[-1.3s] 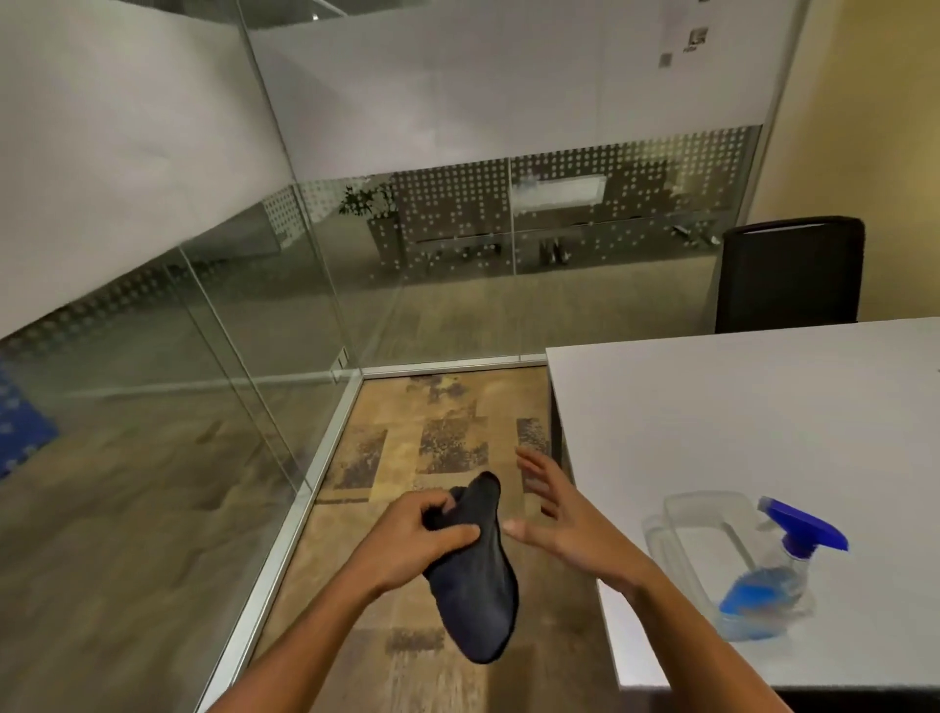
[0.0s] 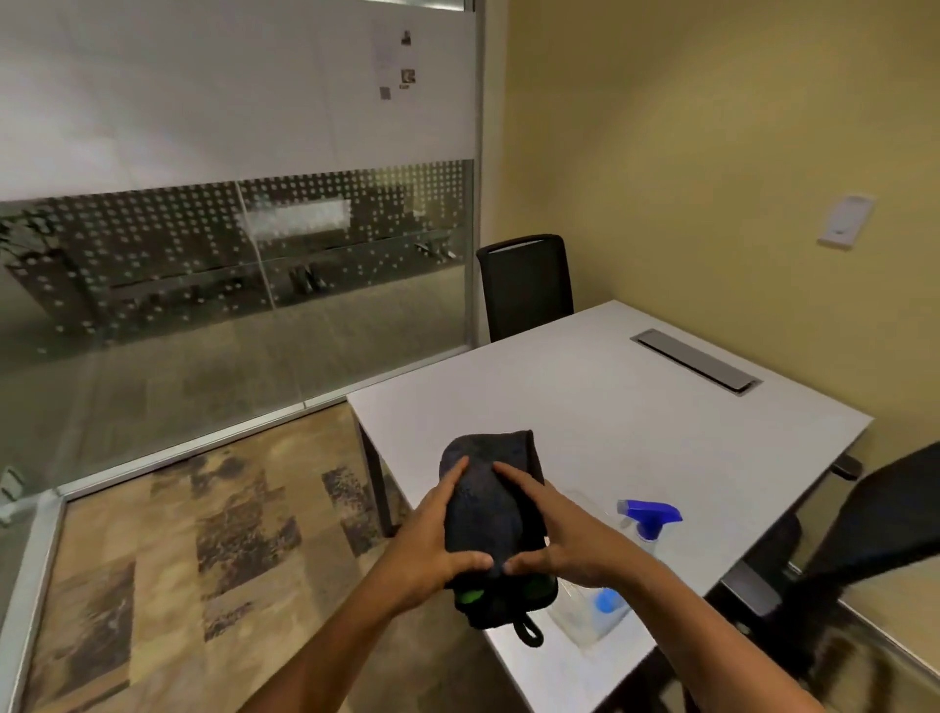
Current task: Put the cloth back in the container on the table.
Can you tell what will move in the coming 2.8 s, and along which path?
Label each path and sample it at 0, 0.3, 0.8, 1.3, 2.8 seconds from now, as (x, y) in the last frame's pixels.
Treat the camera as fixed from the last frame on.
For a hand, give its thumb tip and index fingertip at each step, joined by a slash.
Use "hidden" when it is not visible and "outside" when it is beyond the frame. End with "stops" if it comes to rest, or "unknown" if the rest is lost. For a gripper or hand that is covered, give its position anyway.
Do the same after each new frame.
dark gray and green cloth: (495, 526) (536, 510) (624, 414) (606, 416) (568, 539)
left hand: (500, 560)/(468, 453) (526, 543)/(515, 457) (623, 426)/(582, 391) (604, 396)/(577, 403) (548, 532)/(537, 541)
right hand: (496, 556)/(495, 461) (539, 523)/(530, 463) (629, 404)/(616, 373) (609, 401)/(602, 388) (581, 532)/(574, 527)

